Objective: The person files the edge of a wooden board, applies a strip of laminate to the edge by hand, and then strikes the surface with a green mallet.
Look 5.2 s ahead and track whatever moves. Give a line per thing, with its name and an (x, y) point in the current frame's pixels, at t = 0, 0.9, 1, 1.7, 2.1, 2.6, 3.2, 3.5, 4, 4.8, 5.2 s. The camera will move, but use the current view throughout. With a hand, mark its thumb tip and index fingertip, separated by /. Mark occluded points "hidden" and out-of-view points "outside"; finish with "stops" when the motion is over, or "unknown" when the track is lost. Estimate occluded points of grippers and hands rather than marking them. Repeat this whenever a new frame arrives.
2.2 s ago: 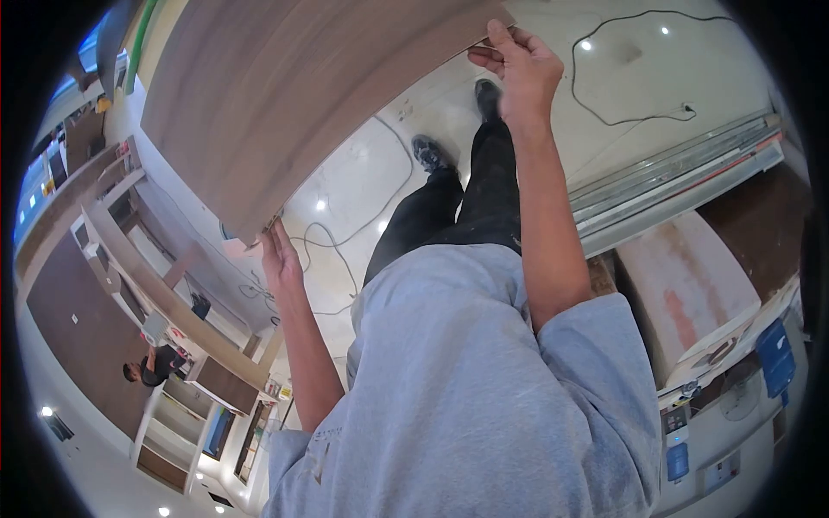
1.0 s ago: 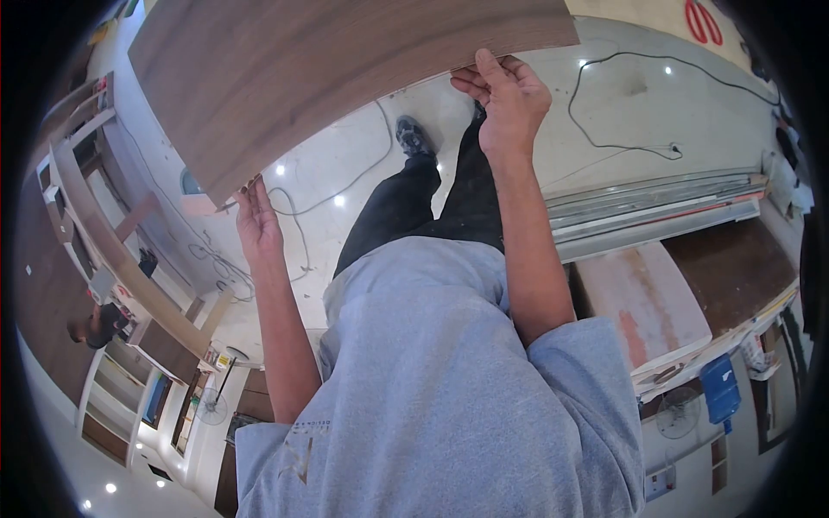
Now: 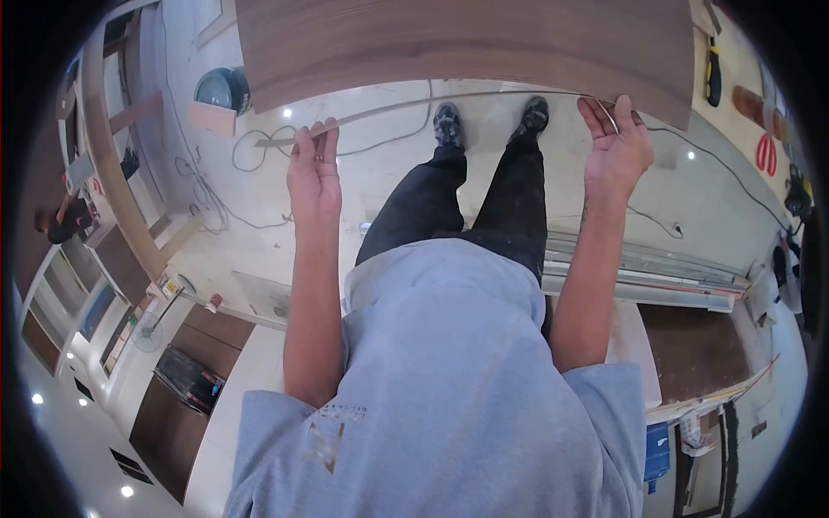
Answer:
thin laminate edge strip: (453, 96) (453, 81) (455, 80) (439, 80) (445, 84) (443, 87) (453, 80) (448, 79) (438, 79) (424, 74) (420, 72)
left hand: (294, 133)/(308, 128) (291, 105)/(302, 97) (292, 103)/(303, 96) (286, 99)/(304, 95) (290, 113)/(304, 108) (289, 110)/(302, 102) (292, 108)/(305, 101) (286, 104)/(298, 99) (286, 105)/(293, 98) (288, 99)/(286, 91) (285, 100)/(283, 96)
right hand: (622, 97)/(616, 98) (623, 97)/(615, 97) (623, 97)/(616, 97) (626, 98)/(612, 96) (626, 97)/(612, 96) (628, 103)/(615, 96) (514, 78)/(518, 79) (515, 76)/(517, 77) stops

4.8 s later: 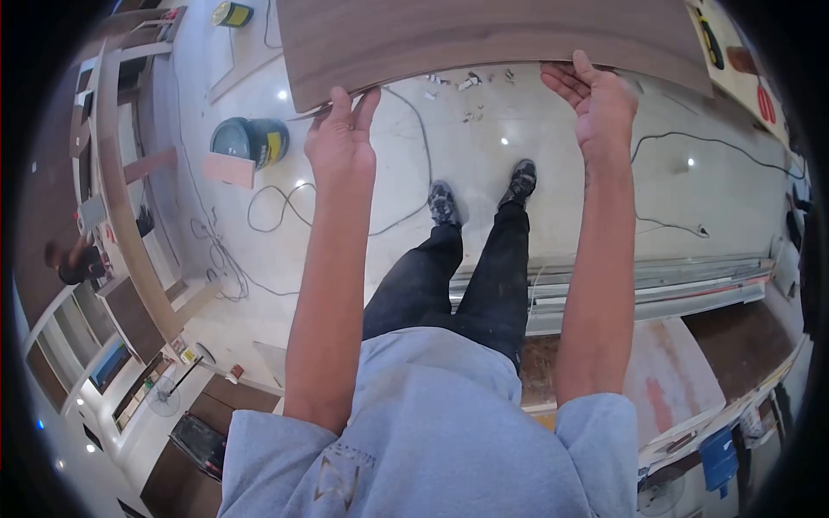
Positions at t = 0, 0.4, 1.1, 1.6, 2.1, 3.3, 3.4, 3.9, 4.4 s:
thin laminate edge strip: (486, 65) (482, 64) (482, 66) (478, 63) (483, 65) (499, 64) (486, 64) (497, 66) (538, 72)
left hand: (338, 90)/(331, 90) (335, 88)/(329, 94) (332, 88)/(325, 99) (309, 92)/(313, 95) (312, 105)/(291, 103) (307, 100)/(302, 98) (307, 100)/(300, 99) (303, 100)/(303, 97) (280, 82)/(256, 66)
right hand: (577, 51)/(574, 56) (577, 53)/(571, 58) (576, 53)/(571, 58) (575, 52)/(569, 58) (577, 52)/(567, 58) (561, 47)/(553, 49) (506, 41)/(506, 49) (460, 36)/(439, 59) (648, 104)/(626, 112)

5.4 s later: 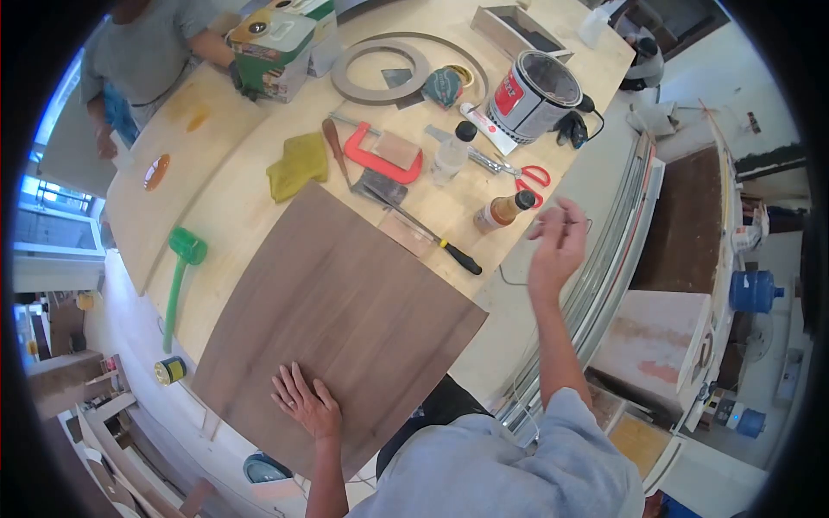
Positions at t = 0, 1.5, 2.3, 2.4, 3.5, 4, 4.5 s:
green mallet: (179, 275) (179, 275) (179, 275) (179, 275) (450, 368) (437, 356) (435, 358)
left hand: (314, 383)/(292, 365) (324, 388)/(301, 371) (222, 343)/(210, 336) (199, 327)/(182, 318) (411, 428)/(411, 429) (467, 311)/(471, 290) (469, 312)/(476, 292)
right hand: (547, 216)/(542, 207) (432, 391)/(420, 379) (450, 373)/(447, 365) (456, 373)/(454, 365) (455, 397)/(454, 393) (483, 371)/(485, 371) (483, 370)/(486, 360)

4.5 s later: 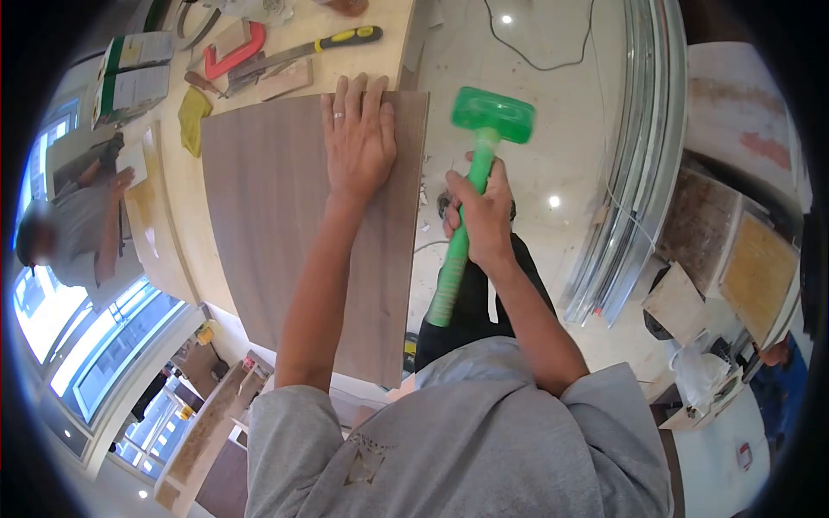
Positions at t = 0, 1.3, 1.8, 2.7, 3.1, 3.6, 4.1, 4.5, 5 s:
green mallet: (477, 184) (520, 193) (506, 163) (479, 173) (469, 167) (500, 196) (475, 194) (496, 190) (513, 214)
left hand: (386, 106)/(382, 77) (387, 108)/(384, 82) (387, 108)/(382, 87) (388, 107)/(381, 88) (392, 109)/(385, 90) (377, 126)/(368, 94) (369, 195)/(364, 160) (366, 200)/(360, 164) unknown
right hand: (452, 173)/(465, 157) (501, 185)/(510, 180) (478, 157)/(494, 159) (445, 198)/(453, 188) (451, 185)/(460, 177) (486, 208)/(497, 206) (442, 222)/(458, 217) (427, 235)/(442, 231) (423, 272)/(438, 270)

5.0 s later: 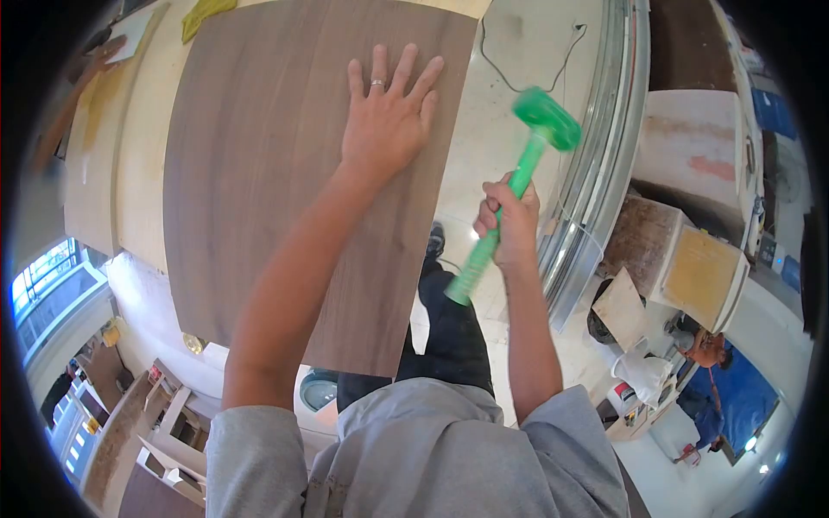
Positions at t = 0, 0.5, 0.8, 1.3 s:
green mallet: (518, 181) (498, 208) (487, 222) (458, 229)
right hand: (478, 188)/(494, 188) (472, 225)/(485, 224) (461, 240)/(472, 235) (451, 251)/(459, 246)

